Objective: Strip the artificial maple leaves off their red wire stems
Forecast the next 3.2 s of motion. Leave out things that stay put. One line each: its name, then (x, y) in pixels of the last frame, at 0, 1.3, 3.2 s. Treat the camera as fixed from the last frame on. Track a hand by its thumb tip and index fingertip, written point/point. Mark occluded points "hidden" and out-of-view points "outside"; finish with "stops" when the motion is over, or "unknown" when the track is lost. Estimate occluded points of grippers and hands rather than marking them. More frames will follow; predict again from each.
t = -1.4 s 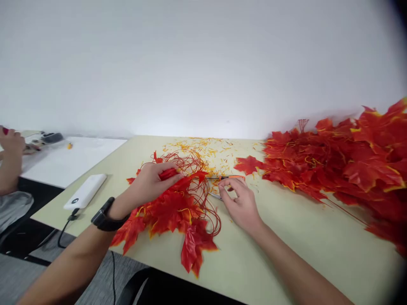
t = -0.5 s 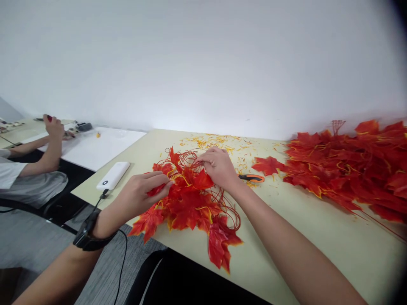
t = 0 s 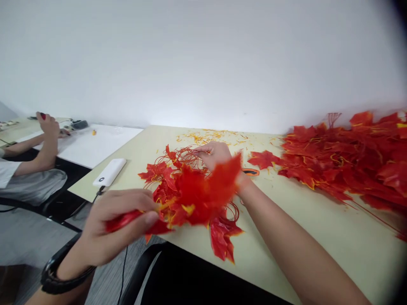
red maple leaf sprig: (194, 199) (272, 209) (272, 209)
red maple leaf sprig: hidden (192, 185) (181, 192)
left hand: (156, 209)/(151, 223) (199, 183)/(198, 190) (189, 158)/(176, 171)

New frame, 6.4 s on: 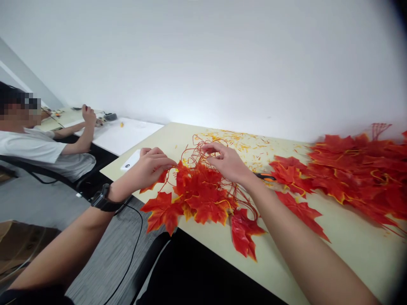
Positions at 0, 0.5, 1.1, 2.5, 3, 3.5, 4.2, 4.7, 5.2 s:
tangled red wire stems: (202, 158) (199, 159) (199, 159) (223, 153) (231, 149) (229, 155) (159, 72) (249, 71) (235, 126)
red maple sprig with large and small leaves: (159, 178) (175, 177) (175, 179) (147, 142) (147, 162) stops
left hand: (169, 165)/(176, 168) (181, 159)/(188, 164) (185, 161)/(186, 164) (139, 139)/(138, 139) (191, 169)/(187, 136) (217, 148)/(210, 154) (132, 27)/(157, 25) (223, 7)/outside (254, 85)/(244, 80)
right hand: (209, 159)/(202, 150) (194, 167)/(188, 165) (193, 164)/(192, 167) (228, 136)/(228, 142) (221, 122)/(222, 133) (208, 135)/(211, 127) (215, 147)/(223, 114) (189, 164)/(206, 118) (222, 133)/(226, 141)

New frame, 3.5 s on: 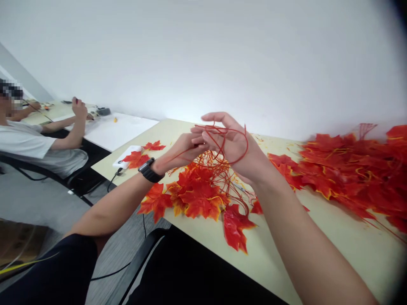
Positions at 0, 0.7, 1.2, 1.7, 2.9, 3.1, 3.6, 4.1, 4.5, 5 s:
tangled red wire stems: (221, 151) (151, 64) (241, 65) (229, 123) (262, 124) (281, 120) (312, 110) (239, 141) (230, 146) (240, 139)
bunch of red-orange maple leaves: (197, 193) (197, 193) (197, 193) (197, 193) (199, 180) (199, 180) (195, 189) (176, 188) (185, 177) (181, 164)
left hand: (210, 144)/(204, 150) (120, 13)/(148, 12) outside (249, 82)/(239, 76) (215, 192)/(218, 195) (209, 193)/(216, 199) (186, 197)/(196, 203) (197, 147)/(201, 152) (208, 141)/(213, 144) (170, 131)/(171, 132)
right hand: (200, 129)/(203, 122) (207, 142)/(216, 109) (181, 159)/(200, 113) (215, 129)/(219, 138) (252, 91)/(251, 113) (274, 83)/(270, 108) (302, 81)/(300, 102) (219, 135)/(230, 138) (214, 149)/(221, 153) (227, 134)/(233, 139)

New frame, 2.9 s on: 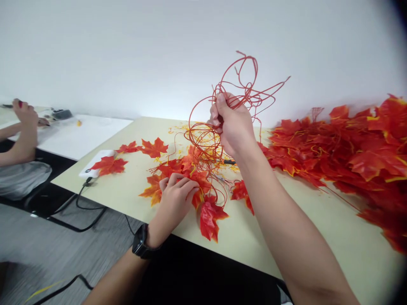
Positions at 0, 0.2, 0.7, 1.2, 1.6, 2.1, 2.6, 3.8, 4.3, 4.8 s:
tangled red wire stems: (228, 114) (244, 109) (269, 97) (206, 133) (199, 139) (209, 131) (205, 131) (200, 137) (218, 117) (233, 107)
bunch of red-orange maple leaves: (178, 178) (178, 178) (173, 188) (143, 191) (153, 177) (149, 164) (152, 145) (170, 153) (115, 133) (139, 161)
left hand: (195, 187)/(199, 189) (188, 189)/(196, 193) (163, 197)/(173, 201) (164, 143)/(170, 148) (175, 136)/(181, 138) (132, 129)/(133, 131) (169, 145)/(167, 147) (178, 144)/(165, 160) (118, 124)/(126, 146) (157, 167)/(150, 173)
right hand: (213, 80)/(217, 104) (233, 72)/(233, 97) (258, 69)/(258, 90) (185, 129)/(198, 131) (183, 143)/(192, 148) (196, 127)/(202, 132) (193, 124)/(197, 127) (192, 141)/(195, 142) (205, 120)/(210, 120) (211, 101)/(224, 107)

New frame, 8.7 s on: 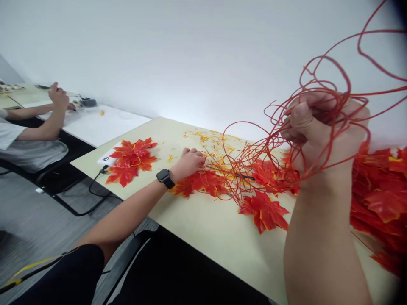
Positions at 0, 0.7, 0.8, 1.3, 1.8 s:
tangled red wire stems: (305, 123) (234, 149) (231, 148) (262, 130) (283, 128)
red maple leaf sprig: (207, 181) (211, 166) (210, 165) (206, 148) (148, 129)
left hand: (202, 164)/(202, 169) (205, 137)/(206, 144) (210, 137)/(209, 146) (198, 129)/(201, 140) (138, 121)/(143, 128)
right hand: (283, 105)/(292, 117) (213, 137)/(223, 141) (209, 136)/(217, 139) (234, 119)/(244, 124) (265, 109)/(275, 117)

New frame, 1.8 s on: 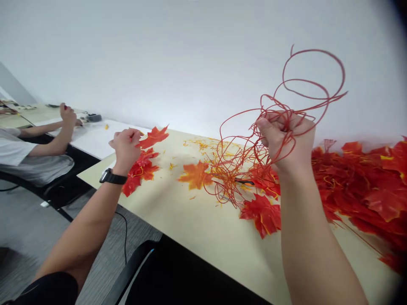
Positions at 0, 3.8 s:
left hand: (141, 134)/(145, 139) (215, 166)/(216, 167)

